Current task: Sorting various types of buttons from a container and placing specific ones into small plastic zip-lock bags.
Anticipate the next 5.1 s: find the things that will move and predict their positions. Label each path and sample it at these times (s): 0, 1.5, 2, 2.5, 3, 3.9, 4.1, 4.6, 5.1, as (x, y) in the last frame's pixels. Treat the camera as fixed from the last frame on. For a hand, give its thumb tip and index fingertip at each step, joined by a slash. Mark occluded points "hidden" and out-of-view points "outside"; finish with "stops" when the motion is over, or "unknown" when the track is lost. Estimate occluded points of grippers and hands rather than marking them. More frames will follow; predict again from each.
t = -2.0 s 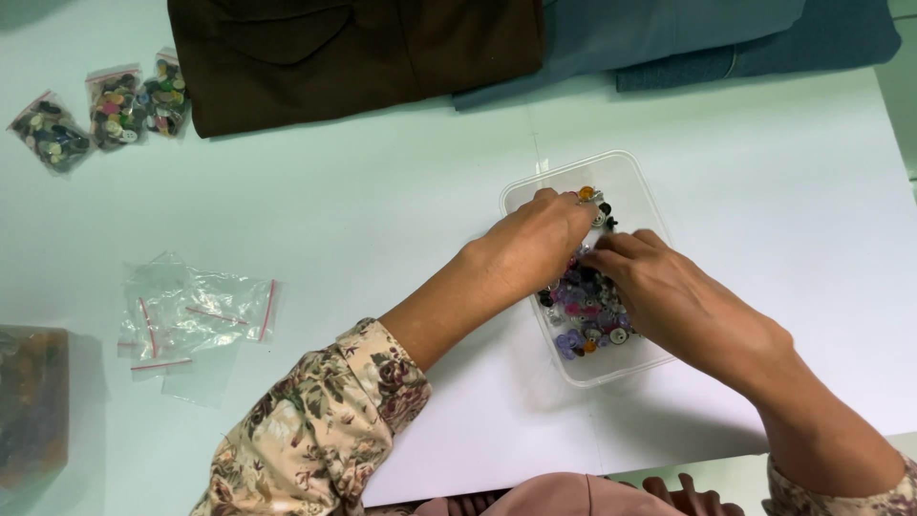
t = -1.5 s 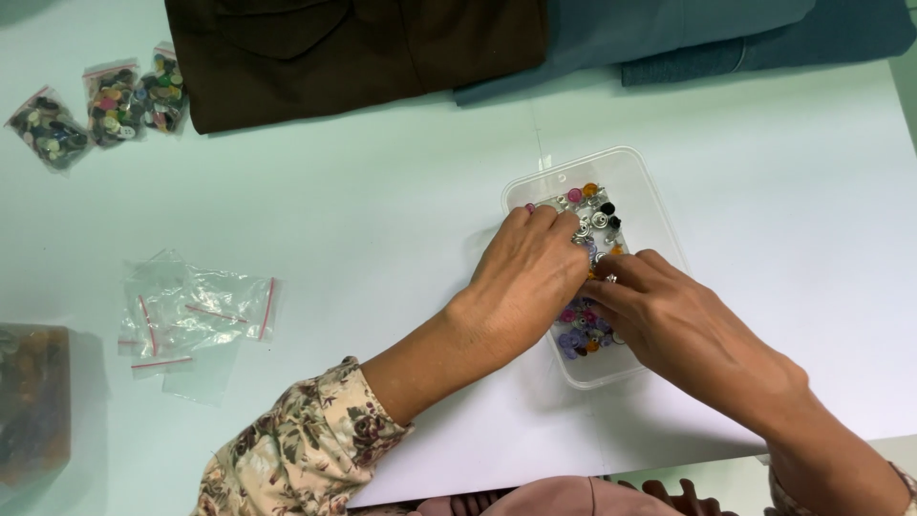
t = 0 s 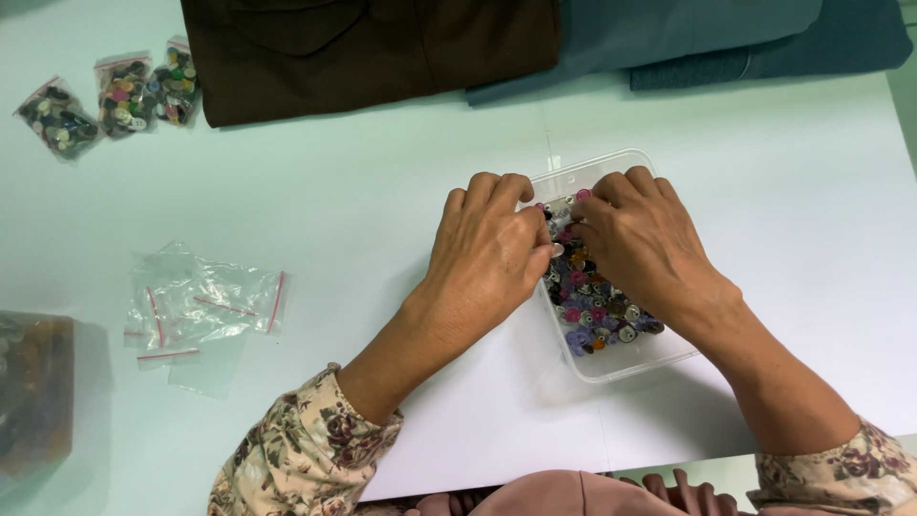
silver metal button: (556, 249) hidden (385, 278) stops
silver metal button: hidden hidden hidden hidden hidden hidden hidden (484, 352) (414, 317)
left hand: (543, 251)/(533, 248) (382, 277)/(383, 264) (531, 234)/(556, 235) (566, 247)/(567, 233) (550, 225)/(558, 229) (558, 228)/(544, 229) (530, 239)/(526, 234) (391, 308)/(393, 310) (378, 306)/(377, 303)
right hand: (587, 230)/(588, 219) (443, 282)/(438, 269) (658, 220)/(647, 203) (633, 231)/(638, 245) (605, 242)/(593, 254) (598, 247)/(601, 255) (594, 250)/(597, 250) (498, 357)/(498, 342) (428, 314)/(427, 309)

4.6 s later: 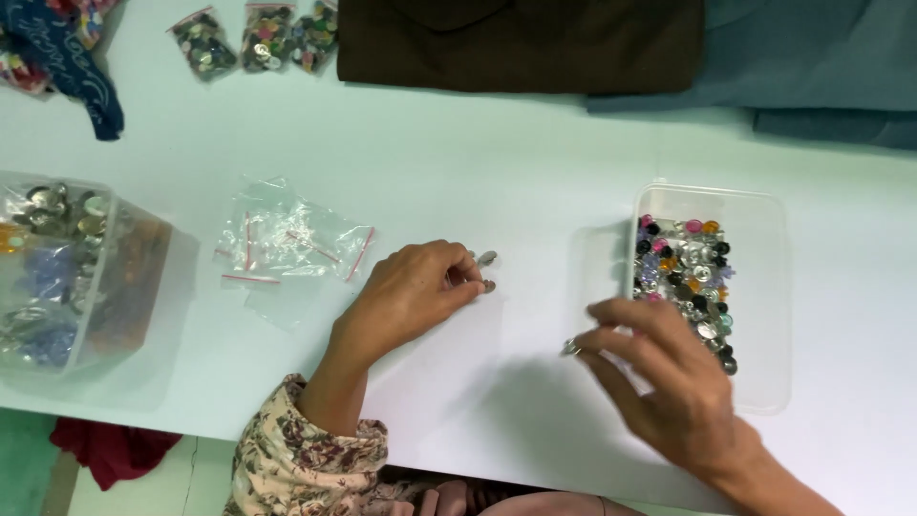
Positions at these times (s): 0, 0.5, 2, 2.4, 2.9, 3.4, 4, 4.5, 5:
silver metal button: (486, 287) (467, 283) stops
silver metal button: (570, 347) (492, 301) (484, 288) stops
left hand: (475, 286)/(473, 289) (456, 283)/(453, 280) (640, 322)/(662, 315) (662, 305)/(676, 307) (652, 286)/(675, 288) (657, 299)/(671, 304) (706, 305)/(692, 296) (683, 284)/(669, 279) (676, 280)/(661, 281)
right hand: (581, 357)/(588, 341) (505, 302)/(506, 296) (727, 318)/(727, 284) (730, 324)/(734, 296) (708, 332)/(726, 321) (724, 310)/(729, 312) (729, 311)/(741, 302) (719, 312)/(740, 288) (720, 312)/(748, 297)

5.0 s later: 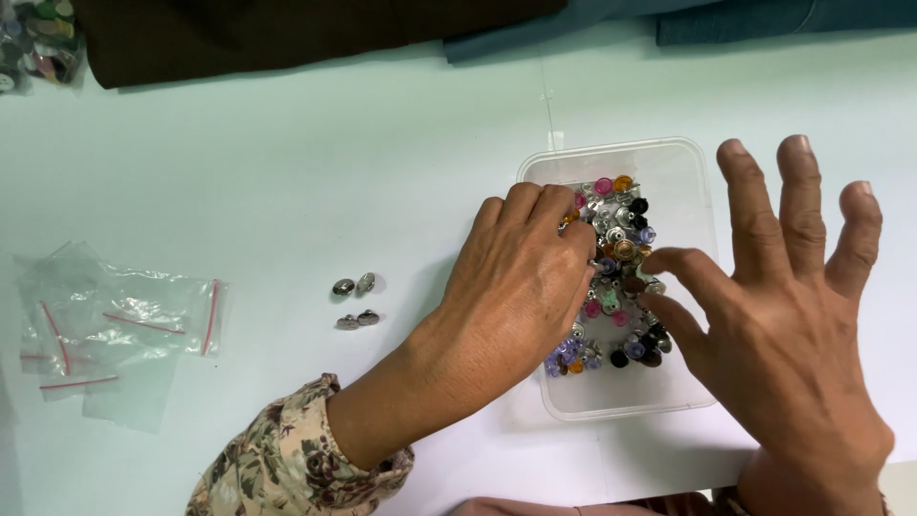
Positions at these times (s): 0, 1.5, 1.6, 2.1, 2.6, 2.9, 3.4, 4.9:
silver metal button: hidden hidden hidden hidden hidden (386, 339) hidden (345, 348)
silver metal button: hidden hidden hidden hidden (480, 365) (371, 370) (369, 357) (369, 357)
left hand: (585, 262)/(568, 266) (563, 266)/(566, 259) (559, 264)/(568, 256) (586, 265)/(570, 258) (355, 351)/(355, 346) (365, 344)/(365, 340) (337, 345)/(350, 324) (605, 300)/(596, 299)
right hand: (641, 285)/(667, 267) (630, 361)/(637, 342) (635, 361)/(617, 334) (623, 279)/(633, 278) (489, 375)/(493, 363) (379, 379)/(376, 365) (367, 373)/(357, 361) (645, 275)/(646, 269)

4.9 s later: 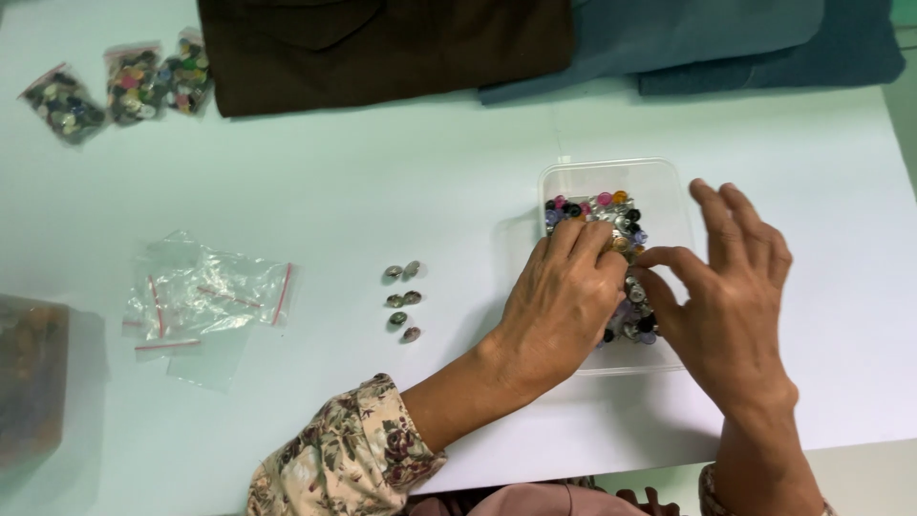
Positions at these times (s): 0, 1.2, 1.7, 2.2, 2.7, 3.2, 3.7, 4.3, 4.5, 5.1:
left hand: (613, 286)/(605, 281) (412, 344)/(410, 326) (532, 252)/(554, 248) (555, 243)/(583, 223) (607, 258)/(591, 244) (582, 241)/(565, 232) (577, 244)/(566, 232) (578, 243)/(561, 236) (578, 240)/(563, 235) (547, 307)/(531, 295)
right hand: (644, 266)/(644, 258) (448, 368)/(447, 360) (632, 244)/(645, 232) (630, 265)/(619, 261) (641, 245)/(624, 231) (617, 254)/(617, 250) (642, 248)/(634, 251) (630, 249)/(629, 249) (626, 249)/(638, 253) (621, 271)/(598, 265)

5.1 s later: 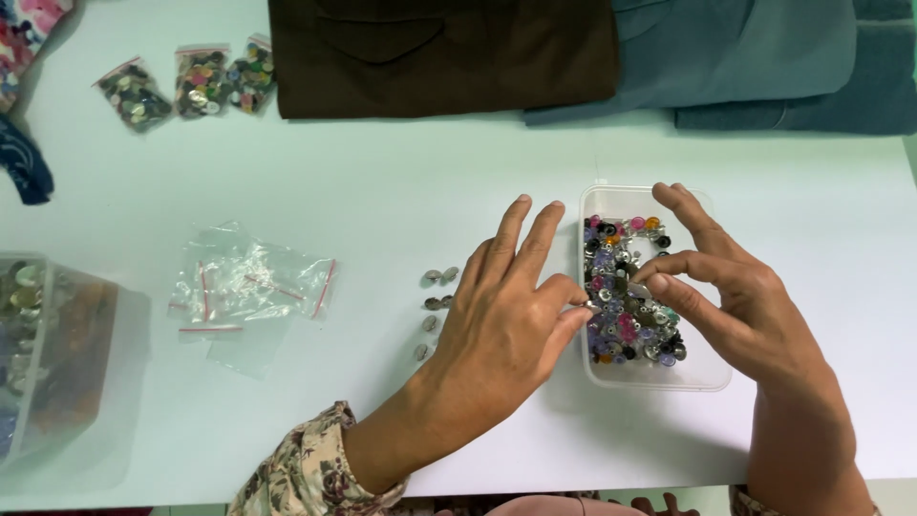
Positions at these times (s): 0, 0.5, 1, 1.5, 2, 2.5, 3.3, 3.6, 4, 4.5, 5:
small clear zip-lock bag: (299, 281) (299, 281) (299, 281) (301, 283) (294, 335) (381, 286) (411, 311) (403, 288) (402, 277) (412, 285) (407, 276)
silver metal button: (450, 274) (450, 274) (450, 274) (450, 274) (450, 274) (450, 274) (450, 274) (450, 274) (448, 275) (435, 289) (411, 275)
silver metal button: (592, 307) (432, 400) (438, 394) stops
silver metal button: (638, 284) (504, 410) (451, 392) (453, 391) stops
left hand: (586, 313)/(570, 301) (417, 407)/(413, 399) (403, 401)/(401, 387) (293, 382)/(295, 372) (329, 347)/(319, 336) (401, 289)/(387, 291) (437, 330)/(432, 265) (437, 311)/(421, 257) (432, 302)/(421, 247) (438, 308)/(430, 255) (433, 298)/(423, 247)
right hand: (657, 284)/(634, 277) (509, 418)/(496, 401) (452, 399)/(442, 380) (347, 320)/(346, 305) (328, 353)/(326, 348) (436, 306)/(429, 282) (439, 325)/(443, 327) (468, 300)/(454, 285) (471, 282)/(465, 270) (449, 299)/(434, 283) (476, 283)/(444, 283)

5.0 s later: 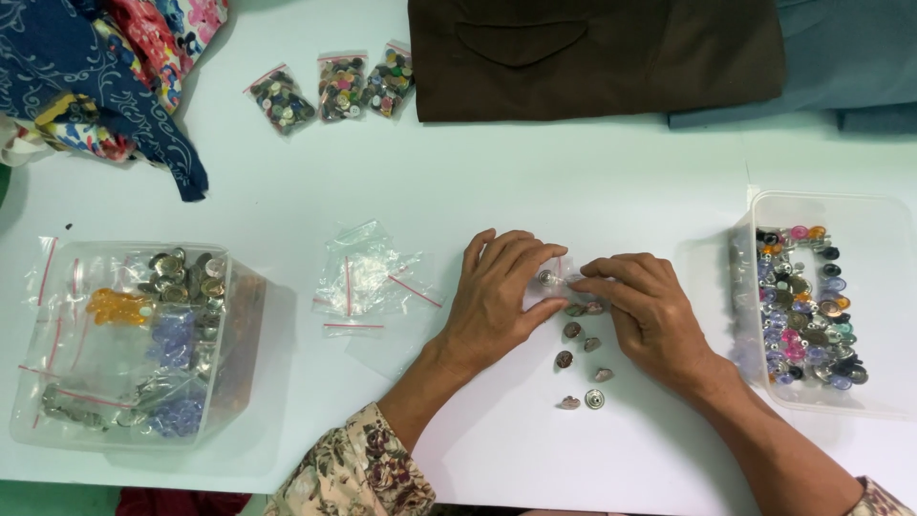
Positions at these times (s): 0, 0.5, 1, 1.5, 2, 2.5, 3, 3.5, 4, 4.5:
small clear zip-lock bag: (546, 278) (527, 253) (529, 262) (545, 277) (540, 273) (529, 260) (536, 273) (521, 254) (528, 260) (535, 263)
silver metal button: (546, 278) (515, 263) (504, 268) hidden hidden hidden hidden hidden hidden hidden
silver metal button: (575, 310) (575, 310) (575, 310) (575, 310) (575, 310) (575, 310) (573, 280) hidden hidden hidden
silver metal button: (595, 307) (595, 307) (595, 307) (595, 307) (591, 297) (612, 273) hidden hidden hidden hidden
silver metal button: (572, 330) (572, 330) (572, 330) (572, 330) (572, 330) (572, 330) (572, 330) (572, 330) (569, 305) (605, 285)
left hand: (565, 302)/(562, 249) (554, 286)/(526, 220) (563, 291)/(539, 223) (575, 300)/(562, 238) (567, 296)/(554, 234) (560, 290)/(537, 219) (565, 291)/(553, 233) (553, 275)/(530, 220) (558, 279)/(537, 221) (567, 290)/(547, 227)
right hand: (610, 289)/(578, 287) (605, 291)/(575, 289) (576, 277)/(565, 270) (600, 281)/(591, 266) (602, 302)/(593, 292) (618, 276)/(610, 261) (582, 290)/(577, 278) (595, 296)/(588, 277) (578, 310)/(571, 300) (603, 291)/(592, 276)

